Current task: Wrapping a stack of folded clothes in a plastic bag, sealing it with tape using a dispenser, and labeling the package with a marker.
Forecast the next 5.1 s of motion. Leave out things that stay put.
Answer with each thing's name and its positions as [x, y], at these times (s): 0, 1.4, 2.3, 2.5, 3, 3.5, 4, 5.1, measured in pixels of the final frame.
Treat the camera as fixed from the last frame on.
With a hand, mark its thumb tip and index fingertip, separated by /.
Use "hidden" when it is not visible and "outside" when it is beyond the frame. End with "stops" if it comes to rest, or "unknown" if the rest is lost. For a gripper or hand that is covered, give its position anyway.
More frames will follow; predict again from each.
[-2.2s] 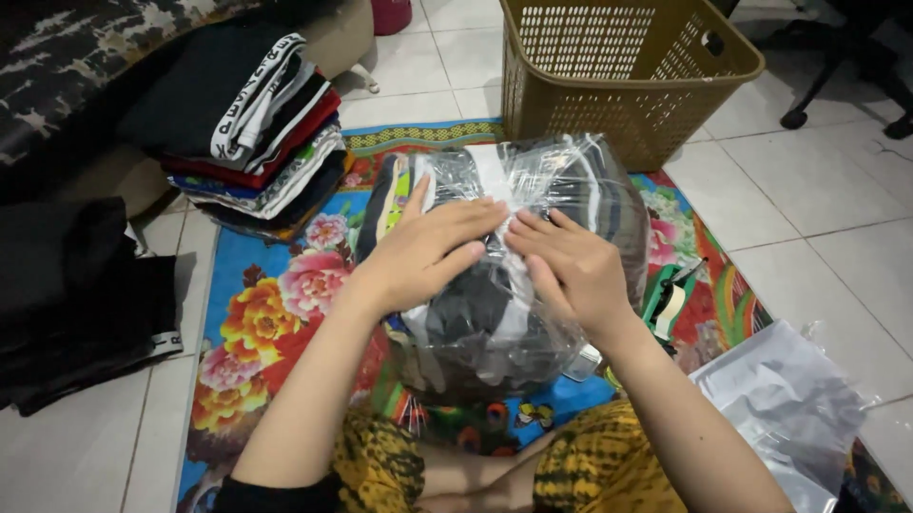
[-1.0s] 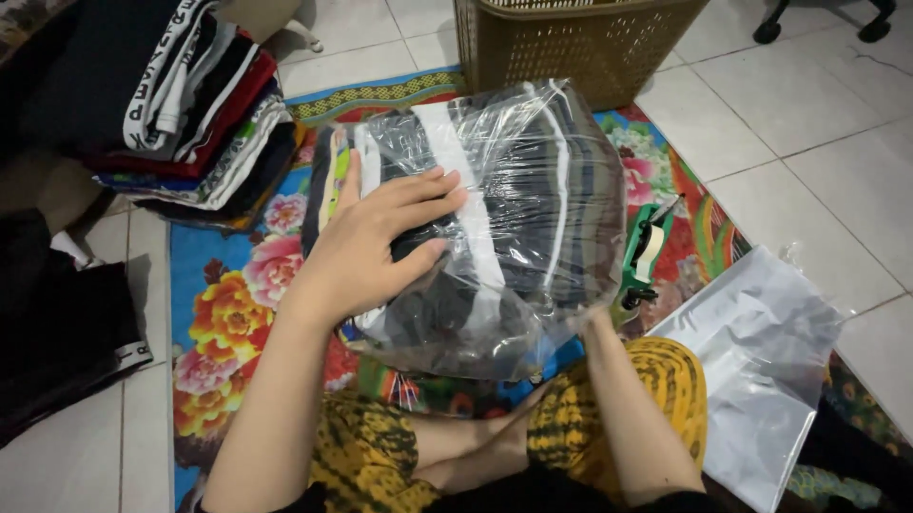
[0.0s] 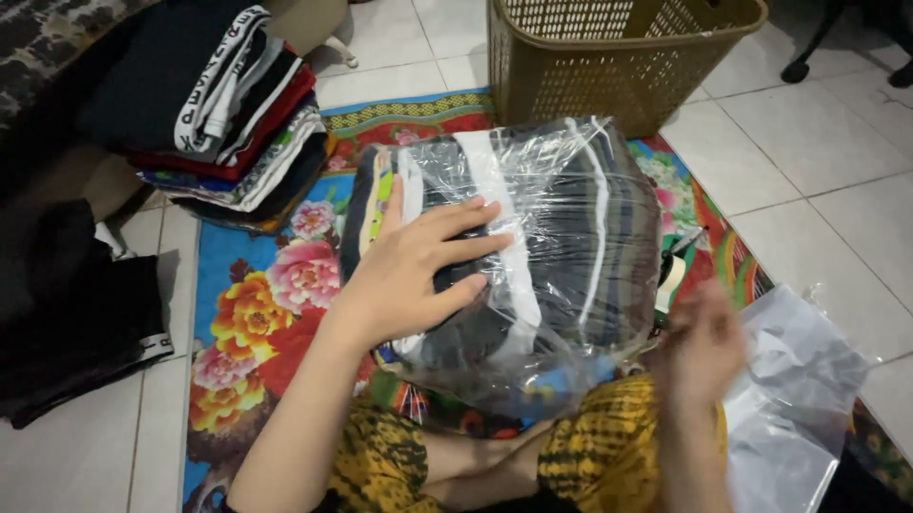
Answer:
plastic-wrapped bundle of folded clothes: [506, 261] [501, 255] [500, 254] [503, 258] [500, 266] [516, 262] [519, 258] [492, 248]
left hand: [480, 286]/[507, 247] [481, 284]/[506, 252] [481, 284]/[508, 248] [481, 288]/[508, 251] [464, 286]/[473, 182] [476, 262]/[489, 182] [483, 264]/[508, 218] [318, 157]/[368, 150]
right hand: [715, 296]/[705, 293] [671, 285]/[672, 287] [660, 327]/[659, 325] [666, 333]/[663, 330] [731, 269]/[733, 255] [522, 225]/[533, 200] [530, 240]/[544, 208] [611, 158]/[609, 169]

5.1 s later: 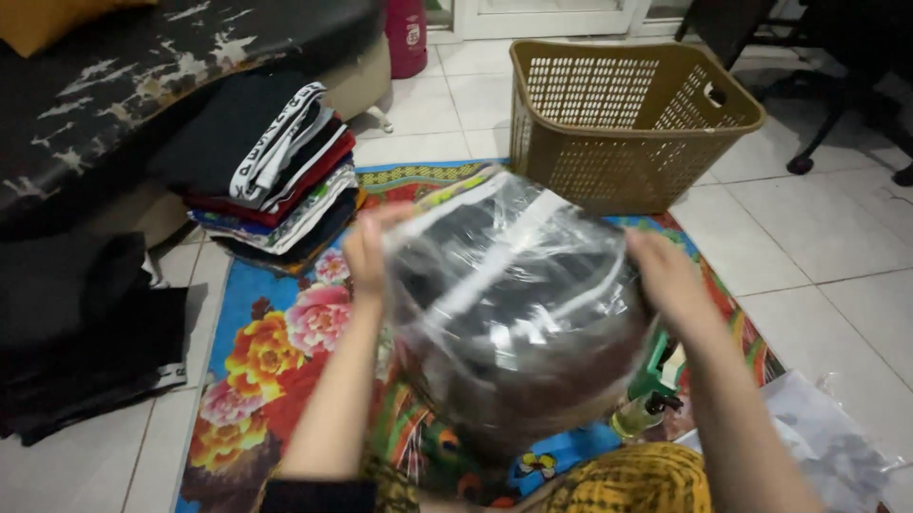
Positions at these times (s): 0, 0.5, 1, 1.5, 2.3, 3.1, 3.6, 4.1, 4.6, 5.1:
plastic-wrapped bundle of folded clothes: [514, 306] [468, 283] [493, 280] [526, 305] [524, 311] [525, 308] [521, 321] [525, 310] [511, 314] [516, 310]
left hand: [369, 217]/[411, 213] [332, 202]/[377, 201] [423, 235]/[386, 200] [486, 221]/[471, 164] [514, 231]/[481, 184] [497, 232]/[514, 183] [523, 300]/[546, 237] [536, 313]/[543, 290] [522, 296]/[518, 258] [527, 309]/[531, 271]
right hand: [623, 235]/[621, 244] [576, 182]/[584, 174] [574, 192]/[575, 188] [647, 267]/[673, 271] [546, 164]/[539, 119] [548, 278]/[532, 264] [552, 301]/[539, 286] [538, 324]/[541, 289] [720, 368]/[680, 346] [578, 401]/[626, 406]

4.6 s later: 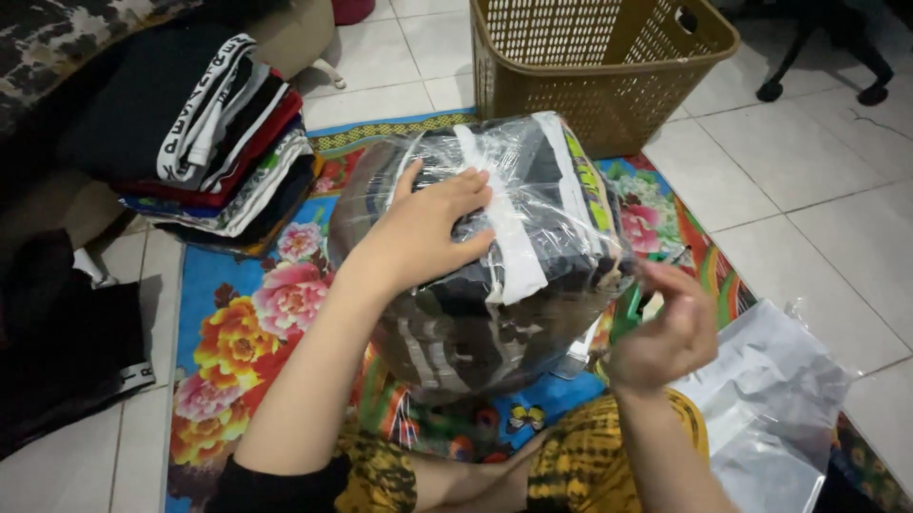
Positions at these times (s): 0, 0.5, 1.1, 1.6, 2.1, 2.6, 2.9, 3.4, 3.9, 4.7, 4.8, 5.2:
plastic-wrapped bundle of folded clothes: [482, 256] [486, 251] [496, 240] [489, 246] [493, 249] [492, 257] [492, 257] [493, 257] [489, 259] [503, 247] [500, 246] [496, 243]
left hand: [491, 236]/[486, 198] [497, 249]/[500, 209] [505, 241]/[503, 203] [499, 246]/[505, 208] [500, 254]/[507, 215] [499, 256]/[507, 221] [502, 257]/[512, 230] [500, 261]/[510, 233] [462, 220]/[484, 199] [461, 201]/[487, 196] [459, 201]/[487, 194] [454, 200]/[485, 191]
right hand: [693, 292]/[654, 274] [559, 340]/[605, 341] [588, 339]/[584, 345] [567, 367]/[573, 372] [717, 281]/[717, 266] [536, 171]/[543, 130] [528, 189]/[552, 148] [560, 198]/[571, 155] [503, 247]/[496, 220] [562, 351]/[564, 345] [583, 339]/[586, 343] [587, 342]/[580, 350]

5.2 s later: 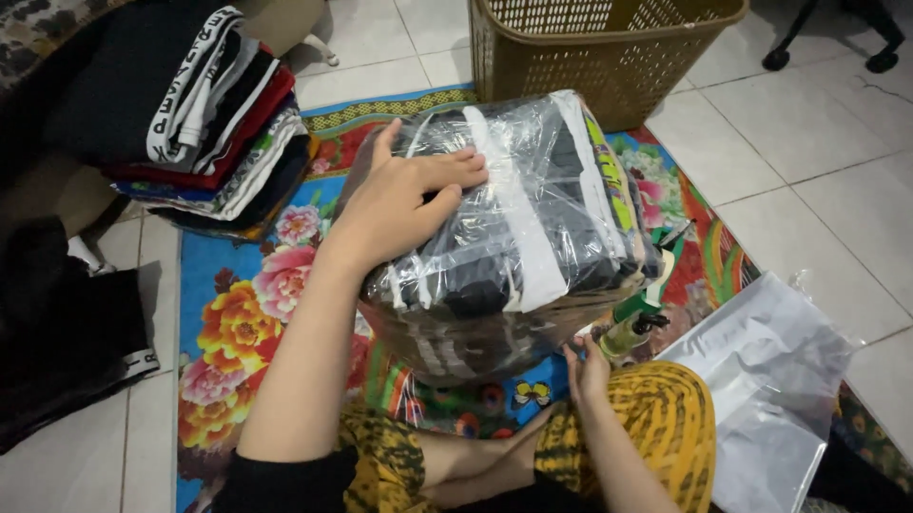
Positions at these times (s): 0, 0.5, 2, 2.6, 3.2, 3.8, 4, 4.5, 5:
plastic-wrapped bundle of folded clothes: [496, 235] [488, 244] [495, 249] [497, 221] [471, 193] [469, 226] [463, 224] [462, 261] [452, 141]
left hand: [451, 190]/[485, 180] [451, 198]/[481, 183] [475, 212]/[504, 195] [385, 307]/[332, 243] [384, 263]/[364, 246] [382, 234]/[371, 232] [373, 279]/[377, 257] [357, 271]/[364, 292] [376, 127]/[336, 125]
right hand: [590, 332]/[583, 340] [563, 361]/[567, 374] [518, 221]/[543, 198] [639, 228]/[630, 212] [584, 204]/[574, 204] [579, 250]/[563, 245] [570, 269]/[552, 268] [606, 284]/[582, 309] [552, 102]/[581, 86]

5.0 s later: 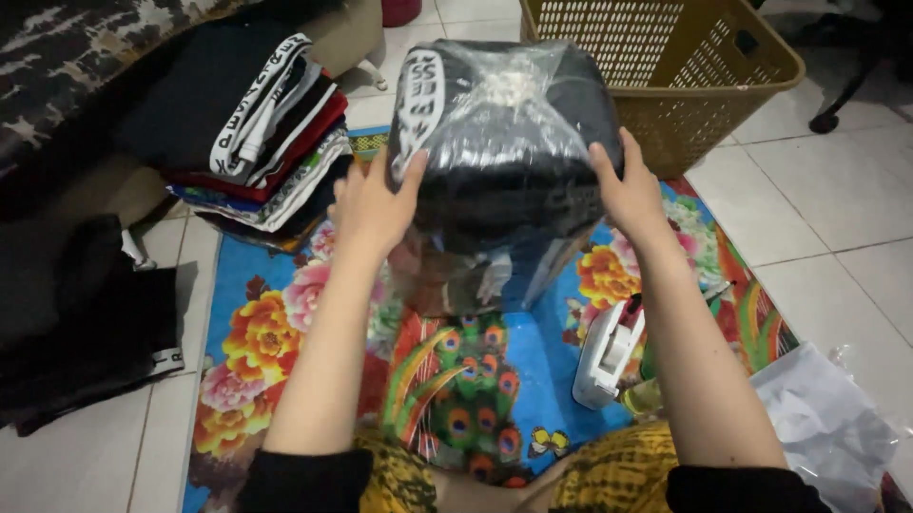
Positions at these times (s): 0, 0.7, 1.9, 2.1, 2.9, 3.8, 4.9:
plastic-wrapped bundle of folded clothes: [499, 178] [519, 163] [567, 188] stops
white tape dispenser: [609, 355] [615, 345] [646, 309] [651, 311] [647, 303] stops
green tape dispenser: [687, 332] [687, 332] [687, 332] [695, 348] [686, 339] stops
left hand: [428, 159]/[389, 153] [450, 230]/[401, 214] [631, 376]/[613, 339] [637, 383]/[627, 343] [662, 396]/[665, 379] [667, 393]/[666, 382] [659, 389]/[659, 380]
right hand: [595, 148]/[624, 135] [611, 332]/[640, 314] [690, 368]/[700, 361] [637, 384]/[670, 386] [677, 385]/[681, 386] [679, 400]/[694, 411] [671, 400]/[674, 400]

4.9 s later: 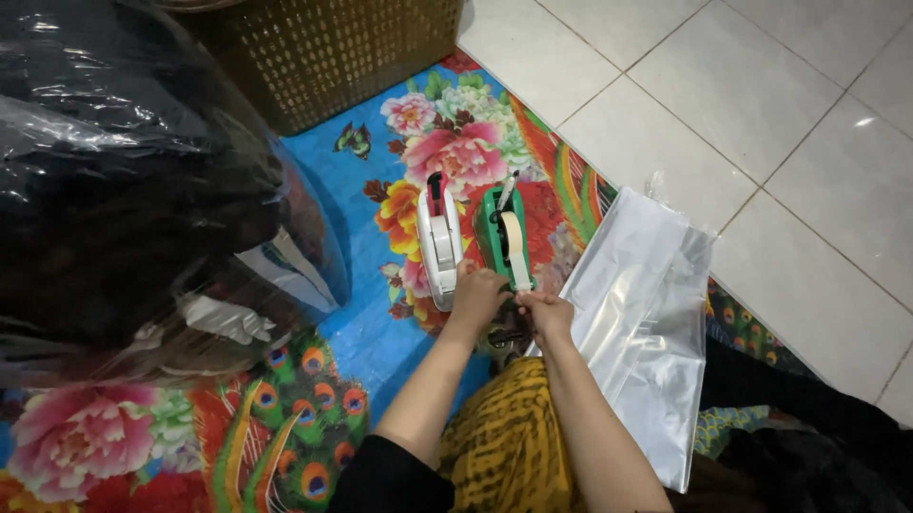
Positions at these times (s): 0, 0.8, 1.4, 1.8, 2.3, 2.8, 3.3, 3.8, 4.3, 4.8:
plastic-wrapped bundle of folded clothes: [135, 207] [135, 207] [135, 207] outside outside outside outside outside outside outside
green tape dispenser: [506, 239] [508, 241] [437, 311] stops
white marker with red cap: [506, 192] [506, 192] [506, 192] [506, 192] [506, 192] [506, 192] [506, 192] [506, 192] [509, 183] [519, 179]
small piece of masking tape: hidden [526, 298] [392, 281] hidden hidden hidden outside stops
left hand: [507, 295]/[505, 285] [510, 295]/[509, 284] [309, 245]/[319, 219] outside outside outside outside [8, 426]/outside outside outside
right hand: [523, 297]/[526, 295] [528, 299]/[530, 300] [517, 196]/[524, 194] outside outside outside [17, 167]/[77, 101] [187, 271]/[166, 244] [508, 186]/[524, 186] [511, 187]/[526, 197]

